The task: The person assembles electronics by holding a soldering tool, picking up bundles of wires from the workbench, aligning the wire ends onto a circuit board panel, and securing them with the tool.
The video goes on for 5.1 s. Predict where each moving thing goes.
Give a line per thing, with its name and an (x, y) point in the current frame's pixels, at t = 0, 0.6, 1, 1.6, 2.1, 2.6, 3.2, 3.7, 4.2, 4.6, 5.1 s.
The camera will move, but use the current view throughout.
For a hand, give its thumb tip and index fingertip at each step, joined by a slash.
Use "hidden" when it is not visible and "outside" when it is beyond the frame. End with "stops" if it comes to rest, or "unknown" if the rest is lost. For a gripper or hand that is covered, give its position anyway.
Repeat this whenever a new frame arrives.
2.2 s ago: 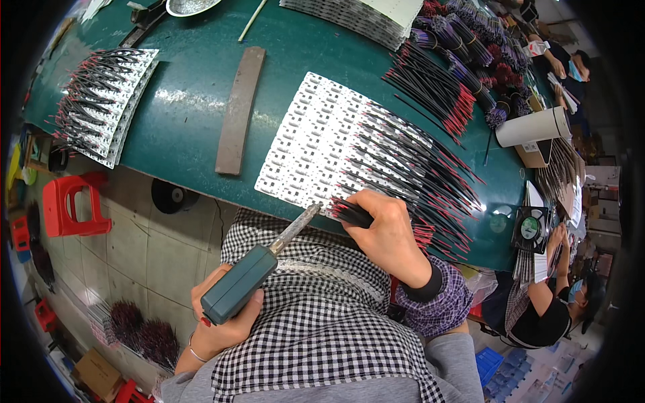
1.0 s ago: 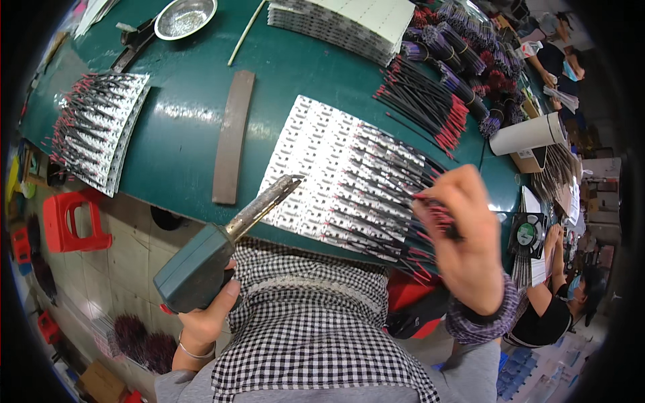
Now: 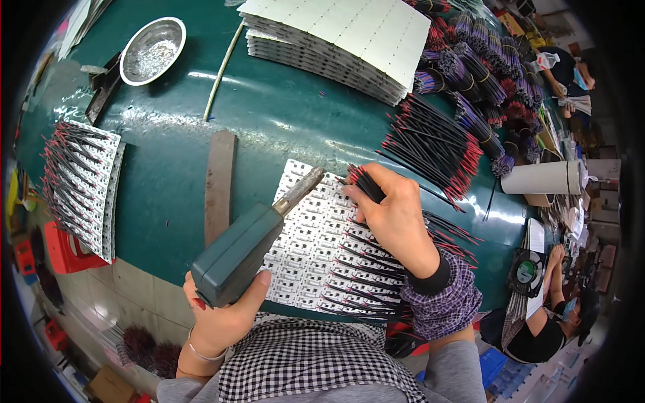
green soldering gun: (250, 240) (265, 243) (257, 245) (266, 248) (263, 244) (245, 250) (237, 252) (251, 258) (261, 257) (253, 261) (261, 258)
handful of black wires with red tips: (370, 186) (363, 187) (363, 186) (365, 181) (365, 179) (364, 179) (364, 199) (357, 200) stops
left hand: (265, 282)/(250, 243) (272, 273)/(265, 260) (268, 276)/(261, 261) (269, 276)/(265, 264) (270, 275)/(262, 259) (262, 283)/(252, 266) (257, 282)/(243, 263) (265, 286)/(253, 266) (266, 287)/(261, 273) (263, 290)/(256, 270) (267, 285)/(263, 274)
right hand: (347, 193)/(353, 183) (349, 191)/(355, 182) (348, 188)/(355, 181) (349, 186)/(360, 186) (349, 184)/(361, 184) (350, 186)/(360, 186) (345, 200)/(348, 185) (344, 202)/(348, 192) stops

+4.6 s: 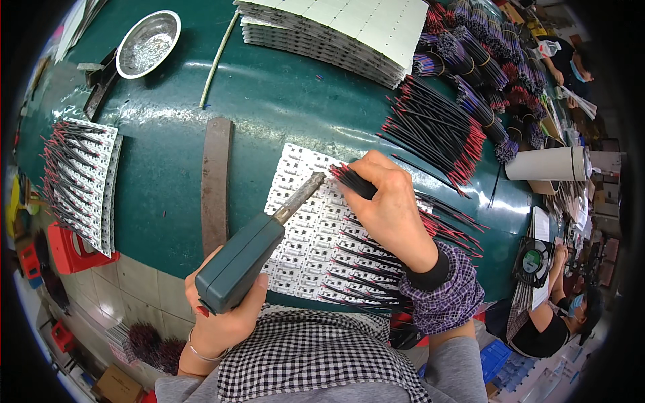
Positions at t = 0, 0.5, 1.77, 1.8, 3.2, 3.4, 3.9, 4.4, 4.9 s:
green soldering gun: (252, 249) (259, 245) (261, 249) (261, 250) (248, 258) (253, 256) (246, 261) (255, 262) (232, 268)
handful of black wires with red tips: (357, 183) (355, 186) (359, 179) (359, 180) (354, 199) (354, 200) (353, 199) (355, 195) (362, 201)
left hand: (262, 279)/(254, 258) (266, 273)/(261, 262) (266, 278)/(260, 268) (267, 278)/(260, 268) (262, 288)/(253, 277) (263, 287)/(254, 275) (261, 294)/(257, 287) (264, 291)/(256, 276) (250, 297)/(239, 276)
right hand: (347, 189)/(348, 176) (344, 187)/(348, 180) (343, 185)/(349, 178) (343, 185)/(350, 178) (345, 203)/(344, 193) (345, 204)/(345, 194) (344, 205)/(344, 194) (341, 201)/(345, 186) (349, 208)/(349, 193)

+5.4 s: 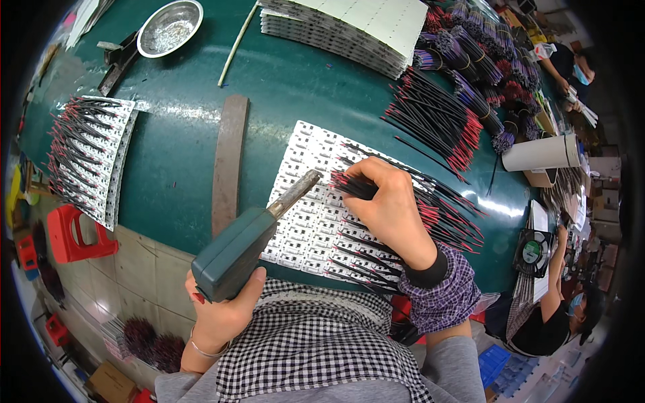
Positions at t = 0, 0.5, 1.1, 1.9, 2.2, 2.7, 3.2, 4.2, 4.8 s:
green soldering gun: (247, 242) (255, 241) (252, 245) (247, 249) (238, 251) (249, 252) (258, 252) (250, 259) (258, 252)
handful of black wires with red tips: (359, 186) (358, 186) (357, 186) (357, 183) (380, 189) (357, 198) (354, 196) stops
left hand: (261, 271)/(250, 254) (267, 270)/(257, 259) (267, 275)/(257, 265) (262, 280)/(251, 262) (257, 280)/(245, 257) (262, 281)/(252, 267) (266, 280)/(258, 268) (261, 287)/(255, 277) (268, 281)/(262, 273)
right hand: (350, 195)/(350, 180) (348, 196)/(348, 180) (349, 195)/(349, 180) (349, 193)/(348, 178) (370, 197)/(368, 176) (350, 206)/(348, 192) (347, 206)/(347, 191) (345, 205)/(344, 190) (342, 206)/(344, 189)

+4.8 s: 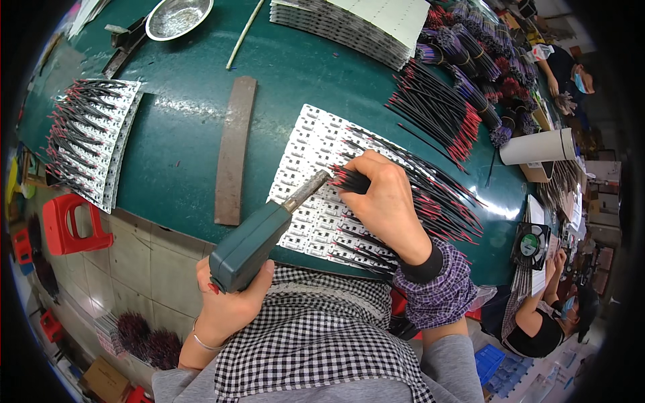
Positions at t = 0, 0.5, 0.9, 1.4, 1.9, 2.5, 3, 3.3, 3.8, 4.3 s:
green soldering gun: (261, 235) (245, 244) (236, 246) (250, 249) (257, 248) (255, 251) (251, 253) (256, 253) (257, 250) (246, 256)
handful of black wires with red tips: (355, 181) (358, 179) (362, 196) (356, 195) (355, 193) (356, 191) (358, 190) (356, 191) stops
left hand: (271, 265)/(265, 256) (259, 274)/(248, 253) (254, 276)/(244, 254) (264, 280)/(256, 267) (266, 279)/(259, 270) (266, 280)/(259, 274) (264, 282)/(257, 275) (265, 282)/(258, 269) (266, 280)/(260, 272) (261, 284)/(253, 269)
right hand: (345, 190)/(348, 174) (350, 186)/(350, 171) (348, 200)/(349, 183) (349, 200)/(346, 183) (347, 203)/(347, 188) (345, 200)/(346, 184) (341, 196)/(347, 184) (345, 202)/(346, 185) stops

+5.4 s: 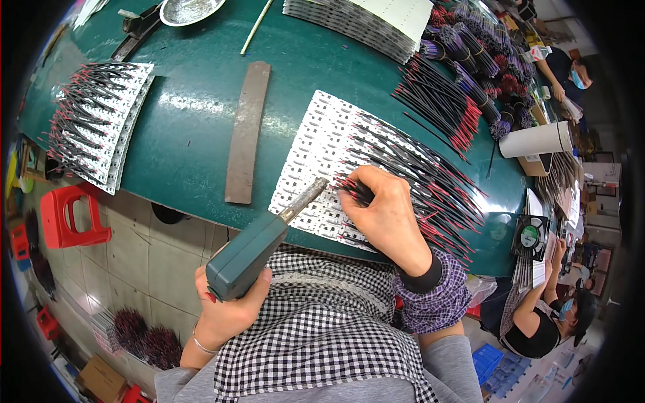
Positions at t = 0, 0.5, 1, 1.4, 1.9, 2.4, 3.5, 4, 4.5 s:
green soldering gun: (257, 244) (261, 246) (259, 248) (255, 251) (261, 245) (251, 250) (255, 257) (248, 259) (257, 262)
handful of black wires with red tips: (361, 191) (361, 192) (361, 185) (361, 185) (358, 192) (358, 192) (357, 205) (358, 203) (359, 198)
left hand: (268, 273)/(261, 260) (269, 276)/(262, 262) (267, 279)/(261, 265) (266, 281)/(260, 266) (270, 274)/(263, 261) (268, 276)/(260, 264) (264, 285)/(256, 269) (260, 289)/(254, 273) (263, 289)/(257, 277)

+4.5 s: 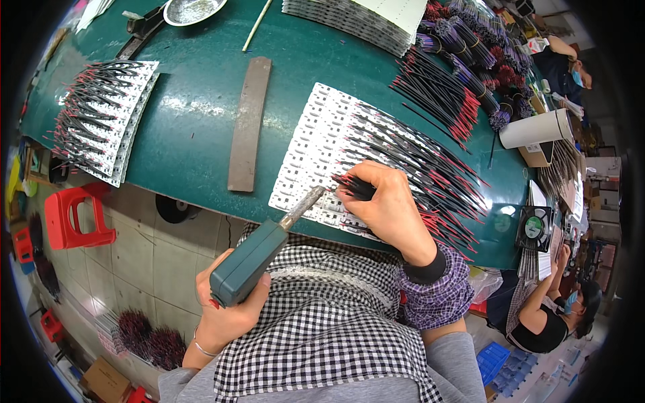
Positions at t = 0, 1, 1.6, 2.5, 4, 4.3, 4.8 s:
green soldering gun: (259, 252) (247, 259) (252, 260) (241, 268) (243, 274) (247, 275) (234, 278)
handful of black wires with red tips: (360, 187) (355, 205) (353, 203) (354, 203) (351, 218) stops
left hand: (265, 280)/(259, 267) (261, 285)/(253, 274) (261, 288)/(254, 275) (256, 295)/(249, 283) (255, 300)/(248, 284) (256, 299)/(249, 285) (249, 304)/(243, 289)
right hand: (345, 194)/(351, 183) (344, 211)/(345, 199) (343, 210)/(345, 196) (345, 210)/(343, 196) (340, 220)/(340, 210) stops

